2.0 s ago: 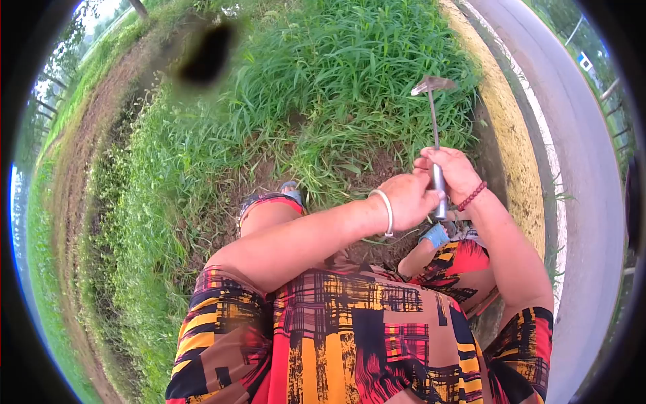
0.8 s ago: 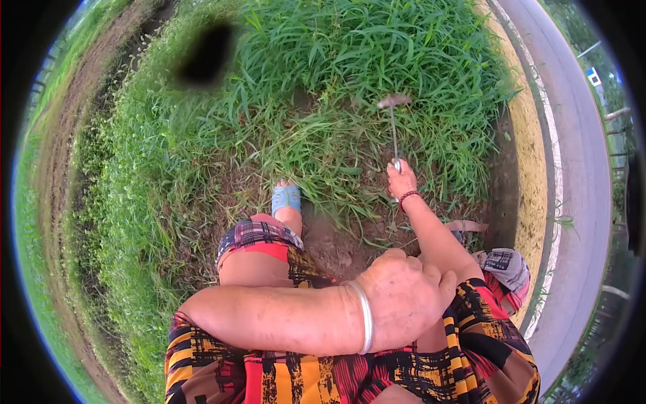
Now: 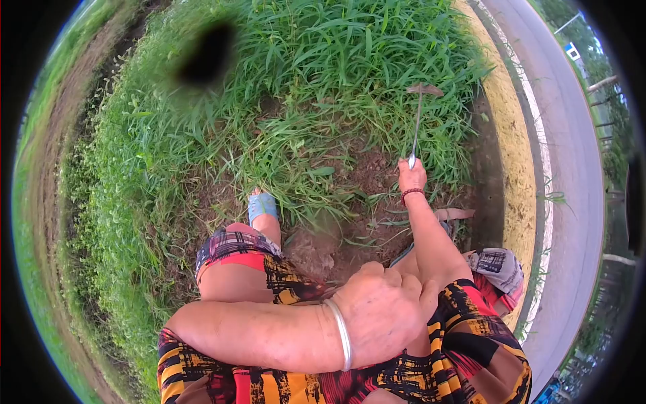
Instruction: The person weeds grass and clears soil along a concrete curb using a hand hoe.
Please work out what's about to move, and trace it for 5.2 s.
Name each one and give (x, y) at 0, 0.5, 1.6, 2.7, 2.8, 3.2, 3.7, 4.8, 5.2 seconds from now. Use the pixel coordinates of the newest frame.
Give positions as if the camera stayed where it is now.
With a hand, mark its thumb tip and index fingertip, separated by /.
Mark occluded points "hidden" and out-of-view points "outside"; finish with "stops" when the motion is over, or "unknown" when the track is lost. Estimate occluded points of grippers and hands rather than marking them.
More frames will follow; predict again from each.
small metal hand hoe: (417, 126) (424, 123) (420, 133) (402, 159) (424, 147) (388, 163) (382, 155) (376, 142) (395, 132)
left hand: (404, 314)/(421, 284) (406, 302)/(418, 273) (409, 309)/(424, 279) (414, 309)/(427, 281) (413, 309)/(427, 281) (412, 309)/(423, 275) (405, 311)/(416, 269) (406, 308)/(416, 270) (404, 298)/(412, 265)
right hand: (400, 161)/(405, 164) (409, 154)/(406, 161) (407, 169)/(401, 172) (394, 181)/(382, 191) (411, 167)/(397, 174) (388, 180)/(377, 189) (383, 173)/(373, 180) (375, 160)/(367, 171) (386, 152)/(376, 162)

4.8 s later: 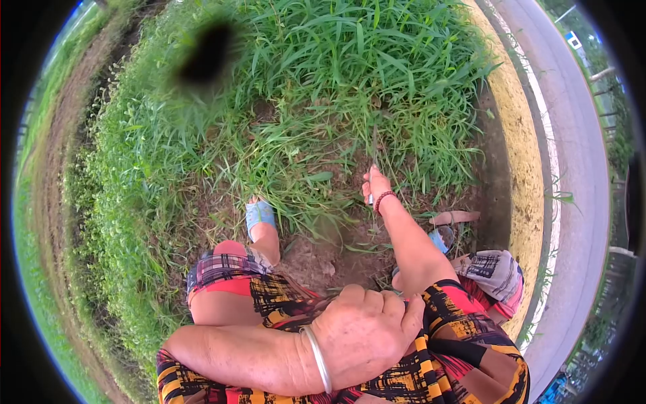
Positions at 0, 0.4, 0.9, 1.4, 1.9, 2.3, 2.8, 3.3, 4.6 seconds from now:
small metal hand hoe: (374, 144) (395, 134) (400, 132) (366, 143) (398, 147) (350, 150) (405, 147) (400, 154) (427, 170)
left hand: (396, 340)/(408, 303) (393, 331)/(404, 298) (393, 339)/(405, 303) (397, 342)/(408, 303) (400, 343)/(412, 304) (401, 339)/(412, 302) (398, 341)/(407, 304) (405, 347)/(419, 314) (420, 304)/(434, 273)
right hand: (375, 164)/(366, 176) (386, 155)/(376, 165) (392, 156)/(382, 165) (362, 179)/(357, 188) (388, 175)/(381, 182) (349, 183)/(359, 187) (380, 179)/(386, 183) (380, 190)/(387, 193) (431, 208)/(435, 208)

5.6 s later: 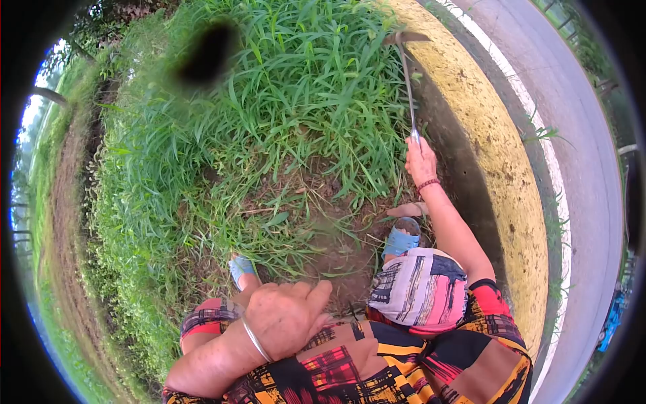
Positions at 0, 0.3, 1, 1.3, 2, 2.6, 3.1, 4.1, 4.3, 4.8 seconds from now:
small metal hand hoe: (410, 93) (390, 147) (396, 145) (392, 139) (381, 161) (393, 160) (400, 161) (378, 170) (385, 152) (361, 189)
left hand: (323, 320)/(323, 288) (321, 318)/(321, 285) (327, 323)/(329, 290) (321, 313)/(323, 285) outside (205, 401)/outside (168, 377)/outside (209, 375)/(252, 375) (216, 380)/(265, 390) (220, 365)/(263, 372)
right hand: (408, 145)/(409, 152) (399, 171)/(404, 178) (400, 180)/(408, 185) (396, 167)/(397, 175) (391, 185)/(392, 199) (395, 196)/(402, 195) (416, 199)/(416, 205) (384, 207)/(389, 204) (397, 186)/(398, 195) (382, 212)/(388, 214)

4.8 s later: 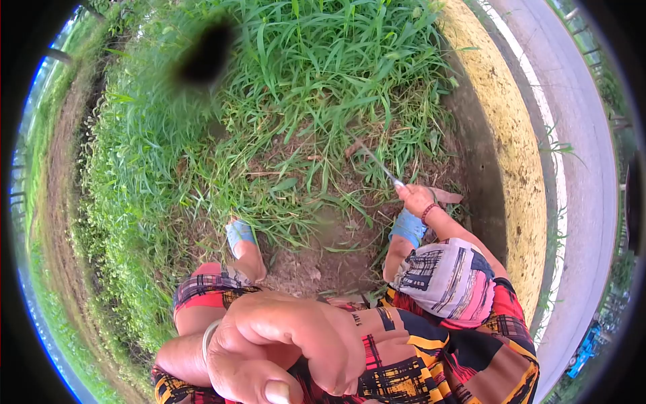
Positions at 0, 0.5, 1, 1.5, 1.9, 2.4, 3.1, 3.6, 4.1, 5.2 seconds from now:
small metal hand hoe: (378, 165) (388, 161) (402, 155) (415, 105) (438, 152) (428, 134) (439, 89) (448, 74) (432, 132) (428, 149)
left hand: (278, 389)/(327, 385) (289, 384)/(340, 380) (290, 397)/(336, 380) (300, 372)/(343, 358) (291, 383)/(332, 372) (324, 349)/(356, 344) (353, 291)/(376, 294) (327, 285)/(354, 296) (298, 300)/(334, 302) (294, 341)/(326, 337)
right hand: (397, 192)/(402, 195) (403, 196)/(407, 196) (411, 196)/(412, 188) (430, 145)/(437, 152) (446, 183)/(449, 191) (422, 168)/(427, 175) (443, 132)/(444, 141) (450, 120)/(449, 132) (432, 162)/(434, 172) (433, 176)/(431, 187)

